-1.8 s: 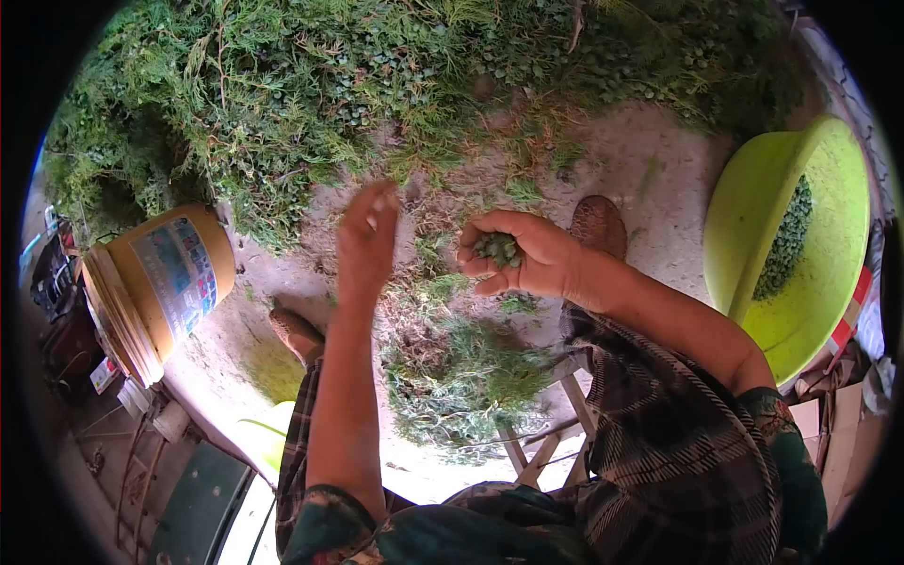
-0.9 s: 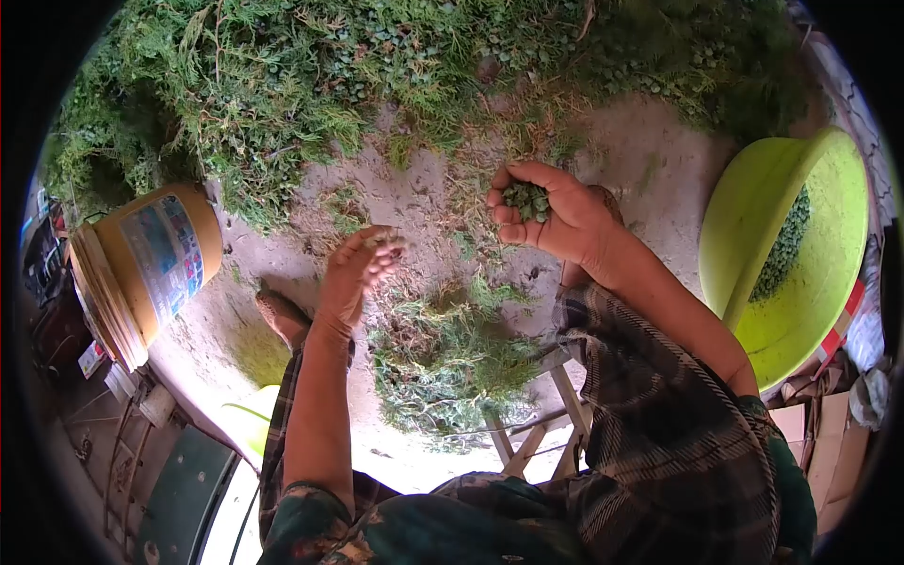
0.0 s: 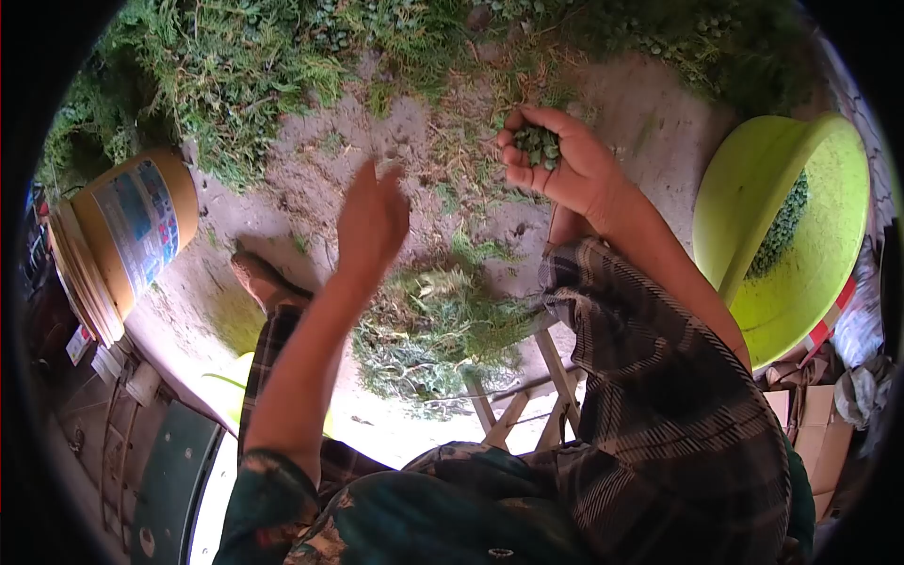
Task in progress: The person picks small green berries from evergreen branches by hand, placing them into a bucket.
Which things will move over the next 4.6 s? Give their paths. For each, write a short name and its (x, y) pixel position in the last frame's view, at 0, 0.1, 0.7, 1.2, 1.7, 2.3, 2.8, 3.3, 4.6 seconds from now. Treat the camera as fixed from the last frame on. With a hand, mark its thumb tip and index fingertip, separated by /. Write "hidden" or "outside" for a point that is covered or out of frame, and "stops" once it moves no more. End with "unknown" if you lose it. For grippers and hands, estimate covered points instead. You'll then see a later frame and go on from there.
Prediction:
handful of small green berries: (537, 145) (535, 146) (532, 152) (528, 152) (529, 160) (495, 190) hidden hidden hidden
small evergreen sprig: hidden hidden hidden (295, 148) (307, 177) (296, 176) (381, 145) (419, 170) (433, 163)
left hand: (397, 195)/(395, 165) (443, 124)/(424, 80) (392, 333)/(391, 321) (297, 173)/(285, 171) (304, 208)/(291, 201) (284, 215)/(286, 206) (377, 193)/(384, 156) (401, 162)/(401, 140) (384, 182)/(378, 185)
right hand: (530, 110)/(514, 125) (529, 108)/(512, 126) (525, 114)/(510, 130) (521, 117)/(508, 131) (516, 110)/(508, 143) (457, 157)/(459, 181) (415, 142)/(408, 145) (436, 164)/(431, 167) (536, 106)/(490, 136)

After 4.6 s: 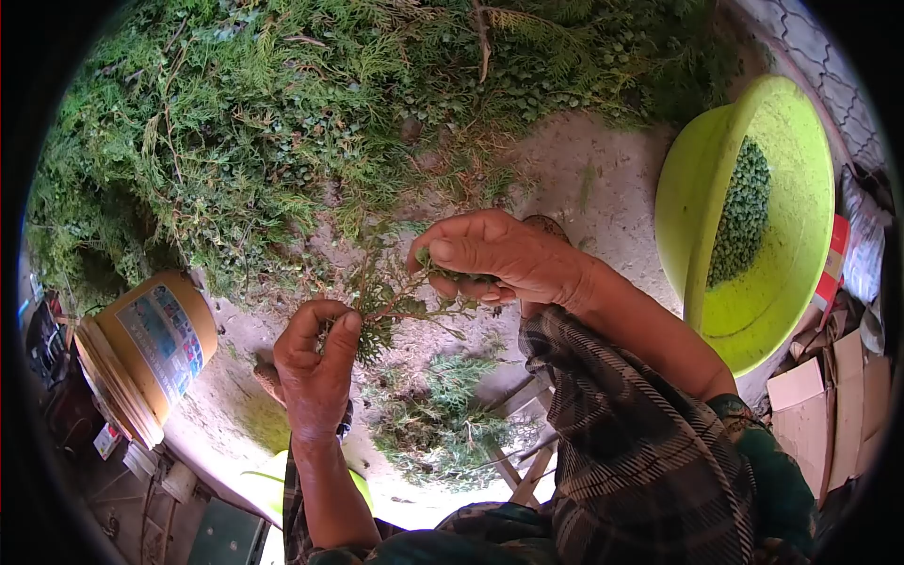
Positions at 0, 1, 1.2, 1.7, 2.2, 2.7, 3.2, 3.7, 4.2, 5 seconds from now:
handful of small green berries: hidden hidden (433, 297) (470, 279) (459, 275) (456, 286) (453, 297) hidden hidden hidden
small evergreen sprig: (381, 301) (402, 363) (406, 378) (412, 390) (391, 349) (379, 344) (379, 326) (376, 333) (339, 315) (366, 317)
left hand: (354, 318)/(350, 320) (384, 385)/(370, 382) (389, 389)/(375, 384) (377, 393)/(381, 384) (360, 364)/(358, 362) (351, 356)/(354, 358) (353, 342)/(357, 350) (343, 345)/(347, 351) (305, 338)/(313, 344) (327, 334)/(333, 337)
right hand: (436, 245)/(417, 270) (462, 303)/(429, 214) (419, 344)/(397, 323) (442, 308)/(451, 297) (439, 297)/(441, 302) (441, 256)/(434, 263) (444, 337)/(422, 312) (448, 329)/(471, 338) (770, 205)/(774, 180) (457, 301)/(438, 288)

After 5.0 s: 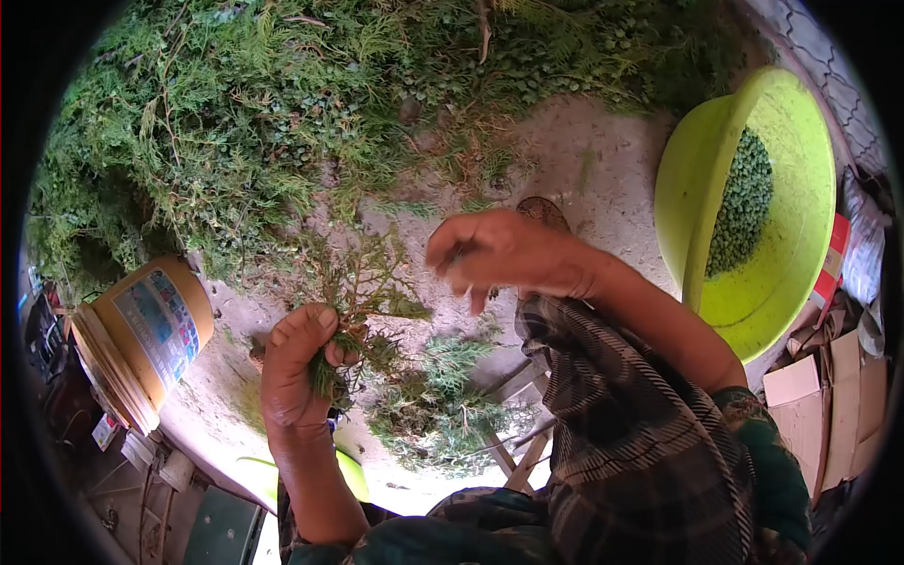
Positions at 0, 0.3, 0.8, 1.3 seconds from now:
small evergreen sprig: (360, 294) (367, 299) (267, 282) (308, 291)
left hand: (321, 311)/(327, 314) (336, 307)/(345, 314) (241, 310)/(253, 318) (277, 293)/(286, 299)
right hand: (453, 277)/(434, 265) (406, 334)/(413, 327) (500, 200)/(489, 241) (770, 158)/(736, 155)

